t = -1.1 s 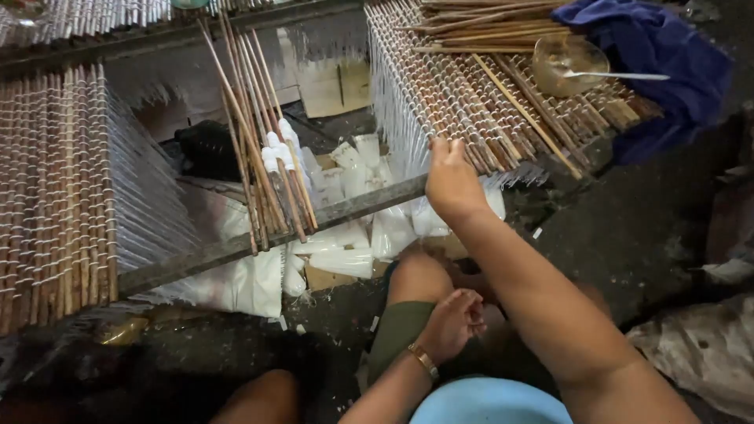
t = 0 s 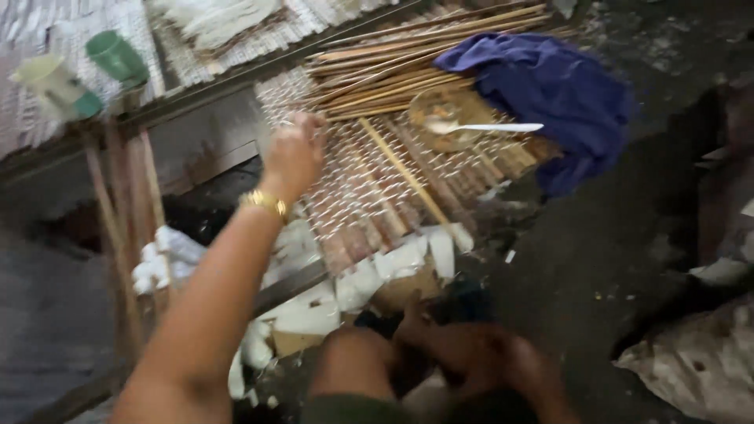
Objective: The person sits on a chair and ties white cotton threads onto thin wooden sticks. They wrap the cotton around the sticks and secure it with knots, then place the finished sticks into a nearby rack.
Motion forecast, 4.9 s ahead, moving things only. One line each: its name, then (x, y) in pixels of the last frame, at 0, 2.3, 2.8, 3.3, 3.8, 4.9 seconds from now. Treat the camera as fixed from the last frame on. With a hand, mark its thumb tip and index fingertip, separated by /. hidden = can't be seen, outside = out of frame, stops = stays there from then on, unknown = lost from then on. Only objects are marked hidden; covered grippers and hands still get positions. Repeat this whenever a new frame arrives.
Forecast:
left hand: (320, 140)/(317, 123) outside outside (454, 417)/(459, 401) (433, 402)/(450, 382) outside

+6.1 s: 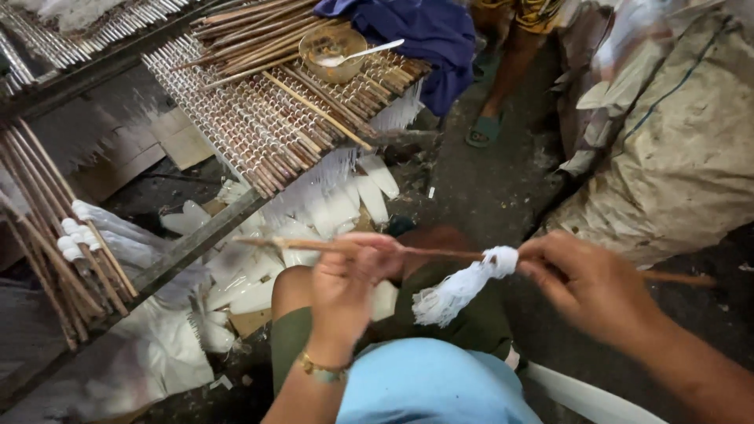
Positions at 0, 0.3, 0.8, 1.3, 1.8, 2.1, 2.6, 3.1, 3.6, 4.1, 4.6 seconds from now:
thin wooden stick: (471, 256) (482, 243) (457, 238) (377, 233) (344, 239) (397, 219) (377, 219) (356, 230) (346, 231) (355, 231) (435, 236)
bundle of white cotton threads: (464, 284) (475, 277) (465, 269) (412, 262) (397, 270) (433, 241) (427, 248) (417, 260) (409, 261) (411, 262) (460, 265)
left hand: (376, 252)/(387, 247) (316, 232)/(323, 216) (394, 248)/(399, 226) (297, 220)/(301, 209) (347, 239)/(370, 223) (230, 230)/(224, 201) (315, 231)/(310, 207) (307, 230)/(298, 217) (290, 225)/(292, 225) (268, 227)/(291, 224) (315, 227)/(344, 226)
right hand: (527, 269)/(520, 260) (541, 256)/(534, 249) (493, 255)/(487, 228) (470, 270)/(455, 244) (464, 265)/(452, 259) (503, 233)/(492, 216) (496, 235)/(486, 220) (481, 257)/(474, 250) (478, 252)/(468, 247) (482, 254)/(474, 248) (485, 247)/(475, 239)

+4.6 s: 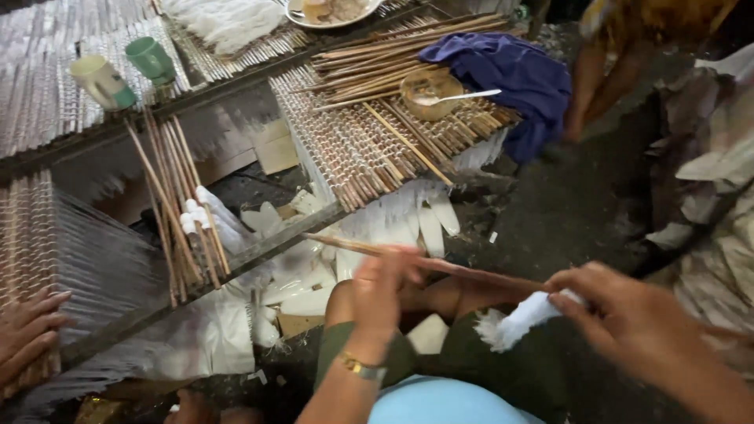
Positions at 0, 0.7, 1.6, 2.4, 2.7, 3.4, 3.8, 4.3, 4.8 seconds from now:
thin wooden stick: (507, 280) (434, 275) (426, 266) (426, 268) (425, 271) (433, 269) (464, 280) (440, 274) (411, 268)
bundle of white cotton threads: (527, 314) (487, 318) (505, 331) (504, 331) (492, 333) (489, 328) (499, 326) (484, 326) (463, 318)
left hand: (394, 248)/(418, 252) (479, 299)/(486, 289) (491, 321)/(495, 317) (491, 323)/(484, 305) (481, 306)/(492, 298) (431, 291)/(442, 288) (392, 280)/(400, 281) (395, 277)/(413, 303) (415, 303)/(400, 295)
right hand: (558, 302)/(547, 293) (543, 286)/(509, 262) (497, 302)/(523, 306) (520, 290)/(520, 299) (487, 309)/(513, 306) (498, 297)/(519, 301) (511, 301)/(532, 299) (499, 294)/(515, 298) (490, 288)/(505, 288)

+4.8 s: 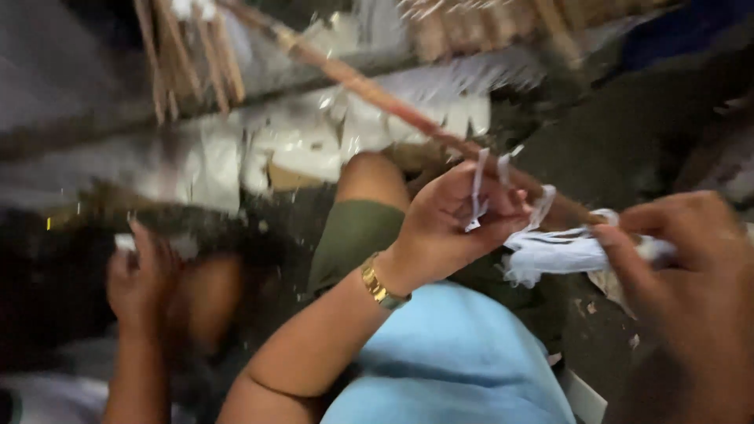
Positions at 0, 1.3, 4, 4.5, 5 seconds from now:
thin wooden stick: (495, 167) (451, 134) hidden (537, 162) (530, 192)
bundle of white cotton threads: (568, 253) (472, 220) (498, 251) (544, 251) (581, 263)
left hand: (523, 221)/(508, 206) (274, 157)/(284, 180) (372, 146)/(387, 118) (406, 161)/(423, 154) (431, 166)/(455, 149)
right hand: (601, 224)/(623, 231) (565, 176)/(580, 175) unknown

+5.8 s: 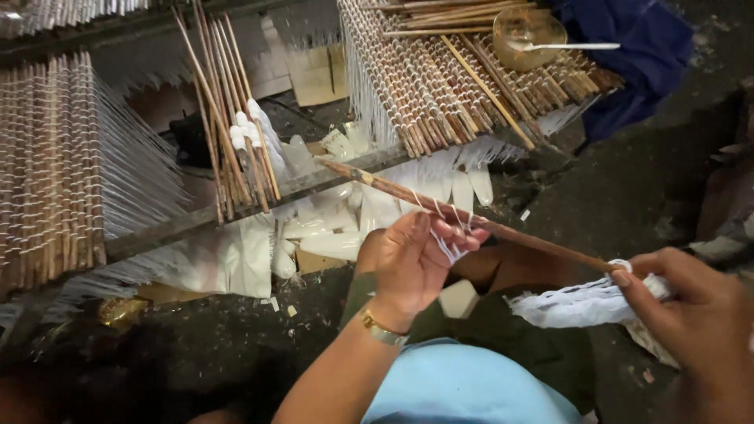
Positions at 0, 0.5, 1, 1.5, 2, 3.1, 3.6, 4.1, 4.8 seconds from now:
thin wooden stick: (512, 234) (505, 231) (525, 209) (586, 203) (516, 229) (505, 223) (482, 223) (471, 215) (497, 222)
bundle of white cotton threads: (583, 304) (570, 297) (594, 281) (633, 299) (600, 290) (561, 290) (565, 289) (564, 283) (561, 292)
left hand: (424, 218)/(447, 234) (353, 193)/(364, 208) (369, 191)/(382, 207) (422, 266)/(433, 258) (580, 276)/(591, 267) (536, 254)/(537, 243) (544, 251)/(564, 261) (559, 257)/(579, 260) (513, 242)/(519, 243)
right hand: (619, 269)/(625, 277) (601, 261)/(609, 273) (640, 241)/(651, 244) (682, 238)/(692, 237) (619, 269)/(611, 263) (607, 254)/(589, 254) (595, 271)/(582, 253) (596, 275)/(582, 256) (578, 264)/(586, 258)

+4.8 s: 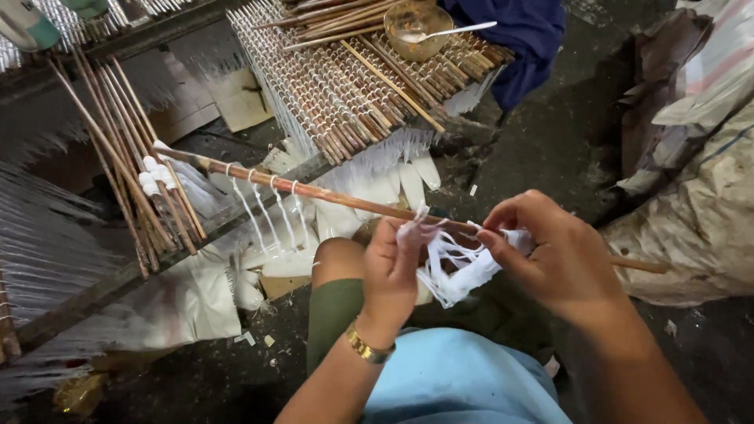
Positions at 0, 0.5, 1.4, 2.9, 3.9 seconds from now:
thin wooden stick: (406, 216) (398, 210) (390, 206) (418, 210) (465, 135)
bundle of white cotton threads: (474, 269) (479, 259) (468, 265) (455, 275) (531, 218)
left hand: (419, 233)/(429, 231) (460, 252)/(454, 256) (407, 233)/(411, 226) (316, 201)/(333, 212) (324, 234)/(340, 254)
right hand: (483, 238)/(490, 231) (491, 229)/(492, 227) (481, 235)/(487, 225) (488, 233)/(478, 224) (570, 157)/(565, 141)

